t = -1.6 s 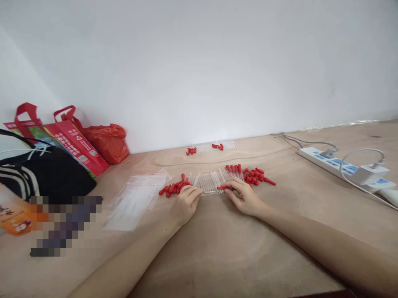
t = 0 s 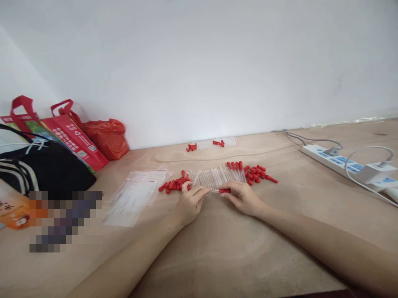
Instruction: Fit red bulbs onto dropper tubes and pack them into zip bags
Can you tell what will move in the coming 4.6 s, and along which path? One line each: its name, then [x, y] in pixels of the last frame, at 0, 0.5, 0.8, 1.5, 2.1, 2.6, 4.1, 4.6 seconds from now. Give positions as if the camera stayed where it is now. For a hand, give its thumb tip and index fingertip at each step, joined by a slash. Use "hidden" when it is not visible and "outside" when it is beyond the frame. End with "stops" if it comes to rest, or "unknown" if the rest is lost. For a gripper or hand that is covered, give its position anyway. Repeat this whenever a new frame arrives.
red rubber bulb: [225, 191] [223, 194] [223, 197] [225, 191] [224, 197] [225, 192] [226, 192] [225, 182]
left hand: [205, 194]/[213, 192] [207, 196]/[214, 194] [205, 197]/[215, 196] [208, 195]/[215, 192] [205, 198]/[216, 197] [208, 195]/[211, 194] [209, 196]/[208, 203] [207, 196]/[212, 196]
right hand: [223, 195]/[218, 192] [223, 196]/[216, 196] [223, 199]/[217, 198] [221, 194]/[216, 191] [220, 200]/[216, 199] [221, 196]/[218, 193] [223, 195]/[221, 194] [225, 181]/[226, 175]

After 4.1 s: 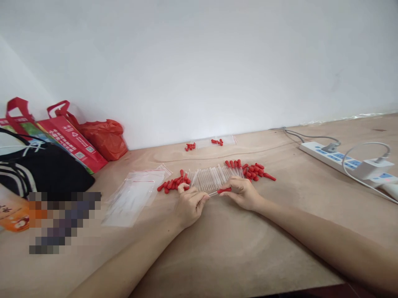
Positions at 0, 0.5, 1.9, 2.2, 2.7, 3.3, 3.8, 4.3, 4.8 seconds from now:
red rubber bulb: [224, 190] [224, 181] hidden hidden hidden hidden hidden hidden hidden
red rubber bulb: hidden hidden hidden hidden hidden [251, 163] [225, 183] [221, 192] [221, 193]
left hand: [207, 195]/[207, 202] [206, 195]/[210, 195] [197, 176]/[193, 176] [196, 174]/[192, 176] [201, 171]/[192, 175] [202, 175]/[198, 178] [198, 187]/[199, 190] [201, 192]/[207, 192] [202, 196]/[212, 193]
right hand: [221, 194]/[220, 193] [223, 180]/[224, 174] [247, 168]/[254, 168] [248, 167]/[253, 172] [249, 164]/[252, 169] [244, 163]/[244, 165] [227, 187]/[223, 181] [221, 195]/[216, 193] [220, 196]/[216, 196]

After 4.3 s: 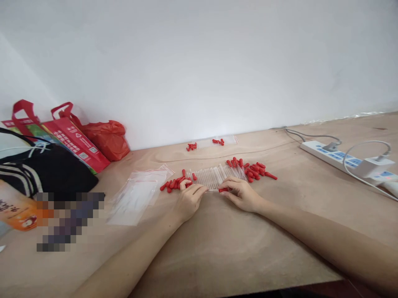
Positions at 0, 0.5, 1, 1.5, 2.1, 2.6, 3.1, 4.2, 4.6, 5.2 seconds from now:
red rubber bulb: [223, 190] [224, 191] [223, 195] [224, 196] [228, 175] [240, 149] hidden hidden hidden hidden
clear dropper tube: [210, 190] [211, 191] [211, 195] [211, 196] [217, 187] [245, 166] hidden hidden hidden hidden
red rubber bulb: hidden hidden hidden hidden hidden hidden hidden hidden [255, 169] [231, 179]
left hand: [203, 191]/[209, 191] [205, 195]/[215, 191] [202, 195]/[213, 195] [207, 197]/[216, 197] [211, 194]/[214, 193] [204, 190]/[206, 187] [199, 187]/[196, 183] unknown
right hand: [224, 193]/[218, 192] [222, 194]/[218, 195] [223, 198]/[219, 198] [221, 200]/[218, 199] [224, 180]/[223, 174] [240, 152]/[238, 149] [246, 156]/[247, 157] [250, 167]/[254, 171] [247, 168]/[251, 173] [234, 180]/[235, 181]

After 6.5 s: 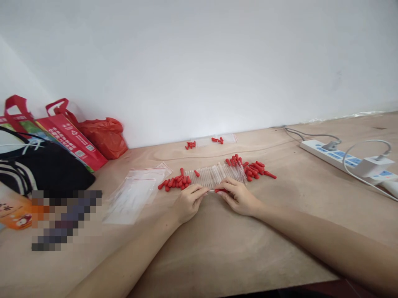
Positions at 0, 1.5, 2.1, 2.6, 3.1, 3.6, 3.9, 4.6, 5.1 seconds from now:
red rubber bulb: [220, 190] [221, 195] [224, 193] [224, 195] [229, 162] [243, 155] hidden hidden hidden
clear dropper tube: [208, 191] [210, 195] [211, 195] [211, 196] [225, 179] [245, 169] [246, 171] hidden hidden
left hand: [205, 195]/[212, 191] [205, 198]/[216, 194] [209, 197]/[208, 198] [211, 198]/[211, 201] [212, 193]/[215, 189] [211, 194]/[212, 194] [211, 194]/[211, 195] [197, 176]/[195, 178] [218, 170]/[210, 173]
right hand: [220, 193]/[213, 191] [220, 198]/[216, 199] [220, 197]/[219, 195] [219, 198]/[220, 198] [231, 161]/[230, 156] [241, 158]/[241, 155] [248, 155]/[248, 154] [255, 165]/[260, 169] [256, 162]/[260, 166]

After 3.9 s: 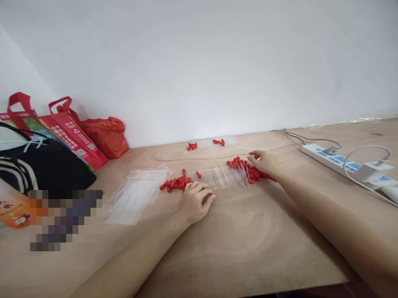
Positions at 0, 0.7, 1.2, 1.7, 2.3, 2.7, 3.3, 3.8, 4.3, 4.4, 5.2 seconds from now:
red rubber bulb: hidden [263, 166] [264, 165] [262, 165] [220, 191] [220, 191] [219, 193] [221, 193] [221, 197] [221, 198] [226, 202]
clear dropper tube: hidden hidden hidden hidden [206, 192] [209, 193] [209, 193] [209, 194] [209, 197] [209, 197] [211, 201]
left hand: [213, 195]/[213, 196] [199, 178]/[197, 179] [219, 171]/[211, 174] [218, 168]/[214, 173] [203, 193]/[205, 194] [206, 195]/[210, 196] [206, 194]/[210, 195] [206, 195]/[210, 195] [207, 197]/[211, 198] [207, 197]/[211, 198] [208, 201]/[214, 204]
right hand: [250, 158]/[249, 156] [256, 168]/[262, 171] [258, 164]/[261, 169] [255, 163]/[257, 168] [222, 193]/[219, 190] [221, 194]/[216, 194] [220, 197]/[214, 197] [221, 197]/[216, 198] [221, 200]/[217, 201] [221, 200]/[217, 201] [221, 206]/[218, 205]

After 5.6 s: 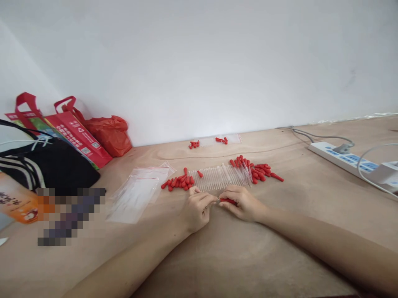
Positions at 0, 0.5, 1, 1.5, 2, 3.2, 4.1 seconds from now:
red rubber bulb: [228, 201] [230, 194] [229, 198] [233, 174] [246, 157] hidden hidden
clear dropper tube: [213, 200] [216, 197] [216, 199] [221, 190] [249, 169] hidden hidden
left hand: [213, 200]/[218, 203] [213, 198]/[214, 201] [214, 200]/[214, 205] [217, 201]/[219, 195] [216, 199]/[217, 195] [203, 172]/[197, 176] [219, 172]/[212, 173]
right hand: [221, 203]/[219, 203] [226, 198]/[225, 197] [225, 202]/[222, 202] [230, 176]/[228, 169] [242, 157]/[245, 157] [257, 168]/[258, 174] [256, 167]/[258, 172]

